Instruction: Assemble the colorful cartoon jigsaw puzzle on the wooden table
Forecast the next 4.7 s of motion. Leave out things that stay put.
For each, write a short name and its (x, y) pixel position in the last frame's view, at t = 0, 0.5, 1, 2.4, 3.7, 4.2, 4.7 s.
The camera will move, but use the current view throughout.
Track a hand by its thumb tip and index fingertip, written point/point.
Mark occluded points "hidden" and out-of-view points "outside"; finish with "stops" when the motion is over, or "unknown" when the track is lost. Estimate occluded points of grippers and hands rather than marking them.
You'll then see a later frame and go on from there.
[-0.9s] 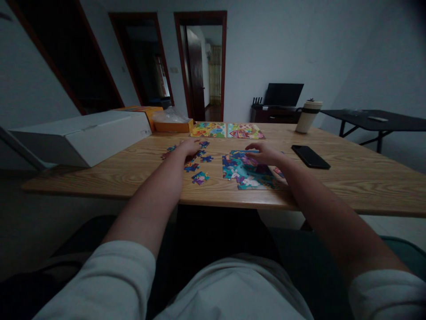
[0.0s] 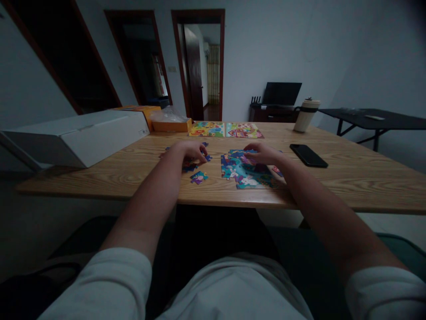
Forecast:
dark blue puzzle piece: (207, 158) (213, 159) (217, 154) (223, 146) (215, 144) (196, 147) hidden
left hand: (204, 163)/(207, 157) (209, 163)/(213, 155) (211, 158)/(216, 149) (221, 149)/(221, 142) (214, 149)/(220, 139) (196, 148)/(198, 147) (186, 139)/(184, 140)
right hand: (244, 155)/(244, 152) (247, 150)/(246, 148) (258, 138)/(256, 136) (261, 134)/(261, 132) (273, 155)/(276, 151) (273, 156)/(273, 148) (272, 155)/(276, 156)

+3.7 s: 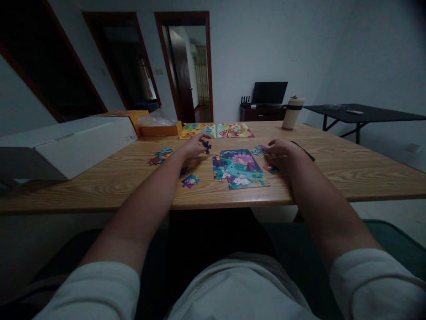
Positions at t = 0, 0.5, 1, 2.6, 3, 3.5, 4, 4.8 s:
dark blue puzzle piece: (206, 147) (187, 150) hidden (148, 174) stops
orange patterned puzzle piece: hidden hidden hidden hidden hidden (156, 157) (152, 155) (165, 160)
left hand: (205, 151)/(211, 141) (187, 152)/(189, 150) (176, 143)/(174, 144) (160, 163)/(159, 161) (160, 164)/(159, 160) (166, 166)/(165, 159) (150, 154)/(154, 153) (172, 165)/(172, 158)

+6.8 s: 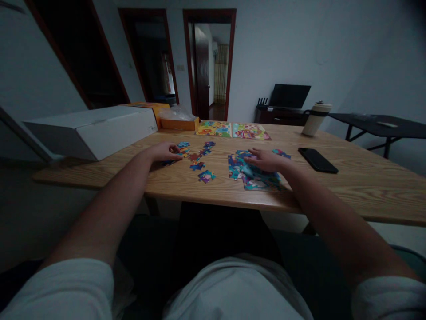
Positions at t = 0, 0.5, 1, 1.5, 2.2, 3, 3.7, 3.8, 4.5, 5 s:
blue and purple puzzle piece: (285, 156) (285, 156) (285, 156) (285, 156) hidden hidden (277, 152) (277, 150) (271, 145) (280, 151)
left hand: (183, 158)/(180, 155) (193, 153)/(193, 152) (197, 148)/(198, 145) (211, 151)/(209, 148) (208, 151)/(207, 149) (203, 146)/(204, 146) (202, 145)/(203, 144) (203, 145)/(204, 144) (207, 146)/(203, 143) (198, 147)/(198, 144)
right hand: (244, 161)/(246, 152) (237, 165)/(241, 153) (238, 164)/(240, 153) (237, 165)/(238, 154) (279, 156)/(279, 154) (283, 155)/(281, 149) (272, 153)/(277, 154) (273, 153)/(278, 150) (269, 148)/(268, 144) (251, 158)/(253, 148)

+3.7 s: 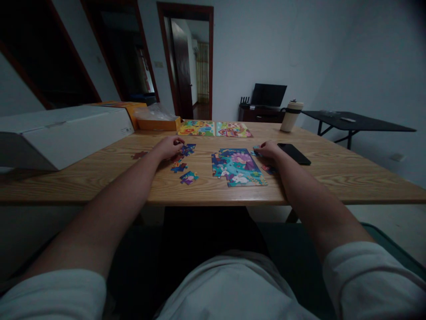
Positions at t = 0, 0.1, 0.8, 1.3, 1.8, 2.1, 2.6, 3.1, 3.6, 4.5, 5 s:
blue and orange puzzle piece: (179, 168) (179, 168) (179, 168) (179, 168) (179, 168) (181, 168) (196, 165) (205, 166) (208, 167) (217, 172) (222, 179)
blue and purple puzzle piece: (258, 149) (258, 148) (252, 143) (260, 148) (269, 153) stops
left hand: (185, 146)/(186, 145) (186, 147)/(186, 145) (190, 147)/(186, 144) (181, 149)/(180, 146) (172, 160)/(173, 156) (177, 174)/(183, 166) (194, 171)/(199, 159) (208, 176)/(211, 169) (212, 177)/(214, 168) (222, 180)/(221, 173) (220, 187)/(228, 187)
right hand: (254, 150)/(259, 151) (255, 150)/(260, 147) (251, 146)/(250, 142) (234, 156)/(236, 146) (228, 164)/(229, 153) stops

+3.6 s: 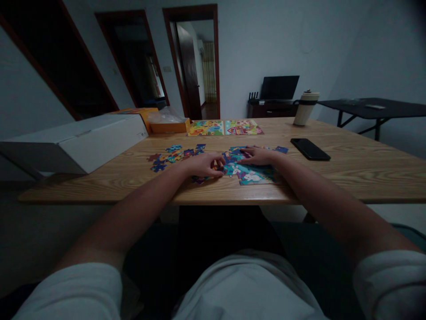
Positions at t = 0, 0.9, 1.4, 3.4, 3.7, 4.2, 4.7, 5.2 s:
teal flower puzzle piece: (199, 180) (199, 180) (199, 180) (199, 180) (199, 180) (199, 180) (201, 177) (208, 184)
blue and orange puzzle piece: (218, 166) (228, 171) (233, 178) hidden hidden hidden (139, 167) (139, 167)
left hand: (222, 175)/(225, 167) (233, 178)/(232, 171) (231, 186)/(239, 185) (155, 163)/(158, 153) (160, 161)/(160, 153) (163, 159)/(161, 150) (205, 180)/(210, 178) (207, 194)/(208, 186)
right hand: (238, 163)/(238, 150) (238, 162)/(237, 150) (237, 163)/(238, 150) (246, 149)/(245, 149) stops

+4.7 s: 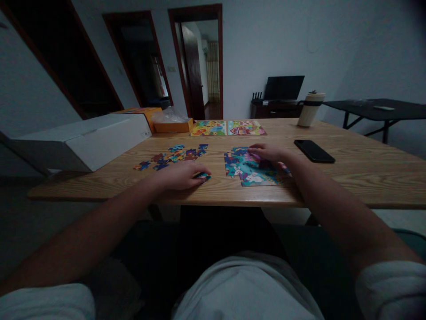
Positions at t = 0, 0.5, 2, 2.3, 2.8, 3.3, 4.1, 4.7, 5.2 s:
teal flower puzzle piece: (203, 177) (209, 185) (234, 181) stops
left hand: (207, 180)/(212, 178) (209, 194)/(210, 186) (239, 185)/(238, 181) (237, 185)/(239, 180) (238, 187)/(237, 183) (228, 184)/(232, 181) (189, 157)/(187, 154) (190, 158)/(192, 155) (196, 158)/(192, 156)
right hand: (248, 151)/(247, 151) (248, 150)/(248, 151) (246, 151)/(247, 152) (247, 151)/(246, 152) (246, 152)/(247, 153) (247, 155)/(248, 152) (245, 168)/(241, 154) (264, 148)/(263, 143) (266, 150)/(265, 148)

